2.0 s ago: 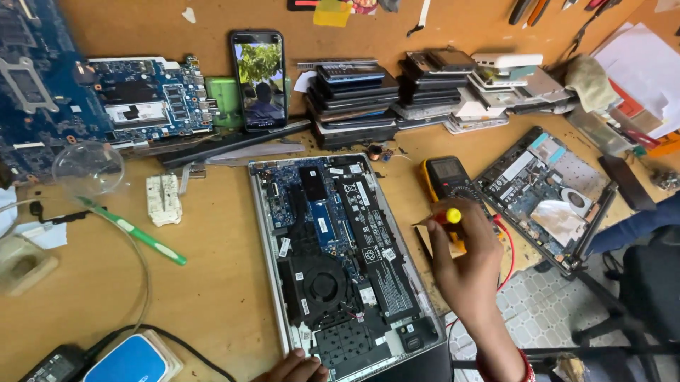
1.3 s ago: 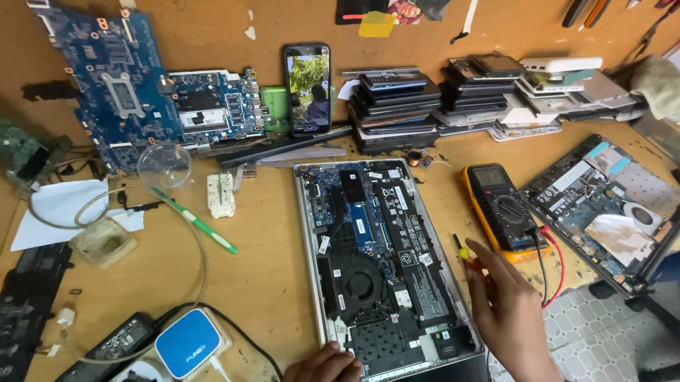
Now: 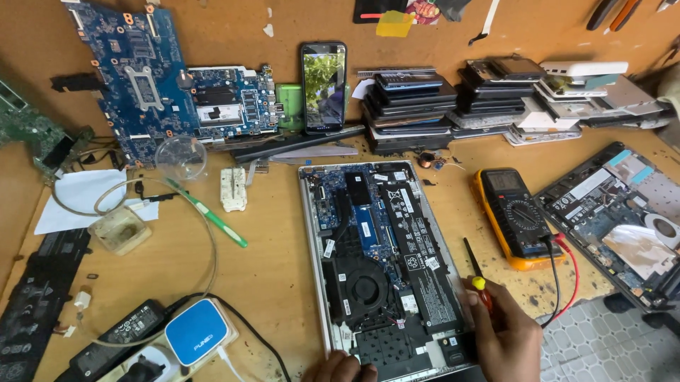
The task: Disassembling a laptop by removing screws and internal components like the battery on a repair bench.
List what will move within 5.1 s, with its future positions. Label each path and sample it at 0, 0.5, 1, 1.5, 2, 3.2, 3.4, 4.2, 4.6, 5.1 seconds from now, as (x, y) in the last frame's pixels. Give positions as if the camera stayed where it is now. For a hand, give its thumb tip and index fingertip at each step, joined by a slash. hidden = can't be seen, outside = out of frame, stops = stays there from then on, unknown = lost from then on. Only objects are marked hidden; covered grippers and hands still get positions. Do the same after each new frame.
red and yellow screwdriver: (483, 294) (479, 270) (443, 252) (451, 250) (475, 289) (451, 330) (451, 330) (449, 330) (448, 330) (458, 320)
left hand: (371, 364)/(357, 379) (371, 374)/(359, 380) outside/(365, 378) outside (399, 371)/(393, 345) outside/(408, 352) outside/(412, 353) (435, 366)/(422, 346) (431, 375)/(418, 351) (426, 364)/(417, 344)
right hand: (474, 299)/(473, 283) (468, 276)/(477, 264) (446, 259)/(452, 232) (454, 255)/(458, 235) (471, 296)/(488, 271) (442, 333)/(471, 352) (460, 345)/(468, 356) (454, 329)/(462, 335) (455, 346)/(473, 356) (491, 339)/(454, 329)

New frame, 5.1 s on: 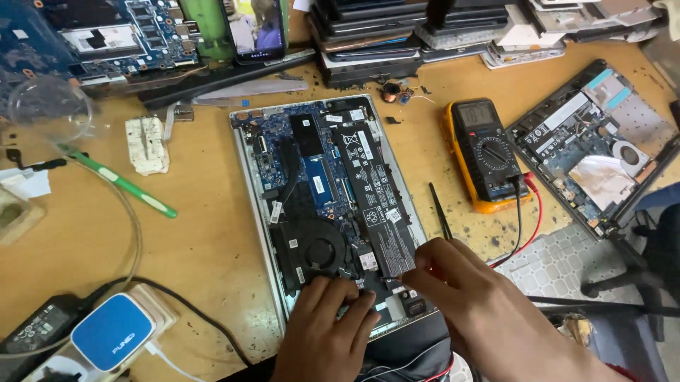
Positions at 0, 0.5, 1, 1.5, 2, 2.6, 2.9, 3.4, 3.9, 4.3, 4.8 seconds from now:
red and yellow screwdriver: (412, 278) (445, 281) (450, 282) (447, 282) (455, 281) (452, 281) (460, 283) (450, 289) (420, 316) (429, 218) (358, 113)
left hand: (381, 316)/(373, 298) (369, 312)/(375, 300) (363, 306)/(374, 286) (364, 307)/(374, 284) (365, 308)/(375, 290) (375, 320)/(374, 302) (374, 317)/(376, 304) (374, 321)/(379, 303) (379, 322)/(375, 306) (367, 316)/(370, 308) (267, 260)/(264, 238)
right hand: (444, 294)/(407, 289) (450, 299)/(434, 283) (464, 294)/(443, 278) (447, 297)/(442, 286) (442, 291)/(476, 288) (454, 302)/(434, 284) (461, 302)/(435, 296) (463, 301)/(442, 296) (425, 328)/(420, 331) (434, 231)/(424, 223) (361, 113)/(346, 115)

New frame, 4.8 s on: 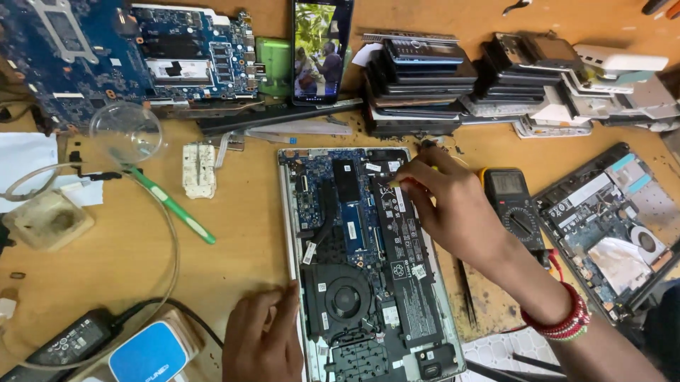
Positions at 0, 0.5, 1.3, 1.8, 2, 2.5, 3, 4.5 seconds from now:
red and yellow screwdriver: (406, 180) (396, 174) (382, 173) (379, 169) (374, 178) (385, 179) (390, 179) (388, 174)
left hand: (295, 305)/(295, 283) (269, 296)/(269, 260) (254, 297)/(261, 263) (247, 295)/(257, 262) (239, 310)/(243, 255) (272, 284)/(272, 271) (271, 282)/(275, 274) (253, 277)/(255, 272)
right hand: (408, 180)/(394, 180) (405, 177)/(388, 175) (374, 174)/(388, 191) (378, 166)/(405, 189) (400, 173)/(376, 195) (380, 169)/(399, 172) (390, 167)/(406, 183) (386, 173)/(385, 176)

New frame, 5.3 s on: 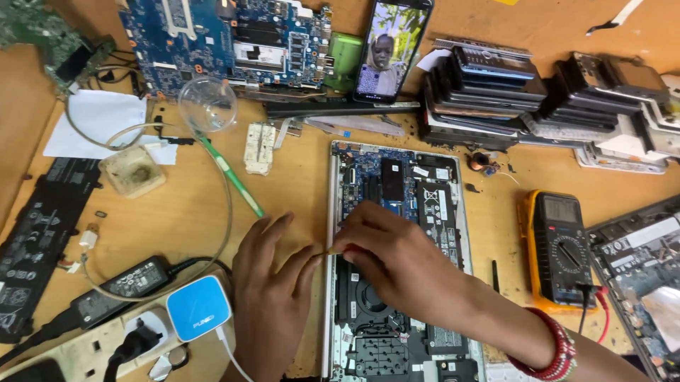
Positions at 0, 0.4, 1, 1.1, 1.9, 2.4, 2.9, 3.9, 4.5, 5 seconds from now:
red and yellow screwdriver: (346, 250) (444, 211) (502, 206) (502, 209) (503, 264) (493, 309) (494, 264) (495, 174) (481, 169) (470, 177)
left hand: (319, 258)/(313, 247) (305, 261)/(307, 260) (311, 258)/(312, 246) (303, 255)/(312, 245) (321, 261)/(322, 251) (325, 266)/(326, 254) (330, 270)/(330, 256) (330, 269)/(329, 256) stops
right hand: (346, 251)/(334, 252) (439, 218)/(429, 207) (502, 207)/(496, 208) (504, 208)/(492, 208) (495, 272)/(497, 249) (459, 302)/(472, 280) (416, 351)/(455, 302) (498, 173)/(505, 166) (478, 168)/(483, 165) (462, 167)/(463, 185)

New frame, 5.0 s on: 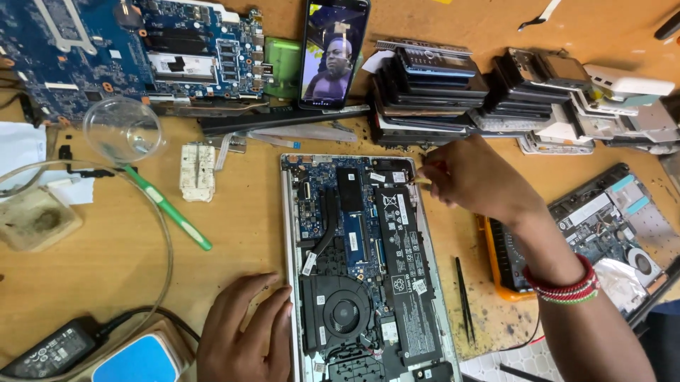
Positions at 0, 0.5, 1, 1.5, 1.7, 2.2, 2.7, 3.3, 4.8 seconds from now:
red and yellow screwdriver: (427, 178) (420, 170) (413, 166) (414, 167) (419, 171) (425, 174) (424, 179) (440, 222) (468, 308)
left hand: (288, 301)/(288, 289) (291, 304)/(290, 289) (328, 322)/(306, 281) (321, 323)/(307, 275) (319, 324)/(308, 278) (315, 327)/(309, 276) (309, 327)/(306, 278) (321, 324)/(306, 292) (284, 312)/(288, 292)
right hand: (418, 169)/(421, 188) (413, 176)/(423, 182) (414, 158)/(430, 175) (424, 173)/(403, 174) (422, 160)/(424, 179) (429, 182)/(417, 178) (431, 172)/(424, 175) (446, 227)/(431, 229) (477, 312)/(455, 301)

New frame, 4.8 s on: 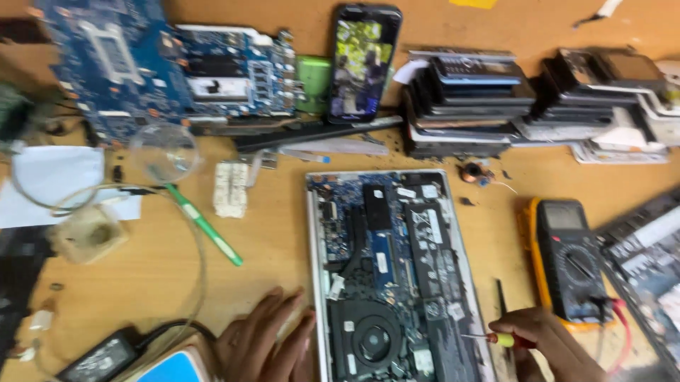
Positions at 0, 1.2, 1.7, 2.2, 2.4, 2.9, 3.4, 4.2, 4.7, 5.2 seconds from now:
red and yellow screwdriver: (508, 340) outside outside outside outside outside outside (442, 328) (474, 330) (451, 310)
black laptop battery with white labels: (440, 297) (440, 297) (440, 297) (440, 297) (440, 297) (440, 297) (440, 297) (448, 301) (462, 297) (454, 300)
left hand: (309, 333)/(313, 312) (335, 354)/(329, 332) (331, 355)/(328, 334) (330, 356)/(329, 335) (330, 354)/(329, 334) (329, 357)/(329, 333) (346, 368)/(334, 335) (347, 364)/(346, 317) (345, 364)/(345, 319) (344, 373)/(342, 328)
right hand: (519, 345)/(493, 330) outside/(453, 344) outside/(449, 345) outside/(458, 347) outside/(449, 340) outside/(454, 345) (482, 360)/(467, 344) (462, 321)/(416, 305) (475, 325)/(454, 327) (435, 308)/(443, 251)

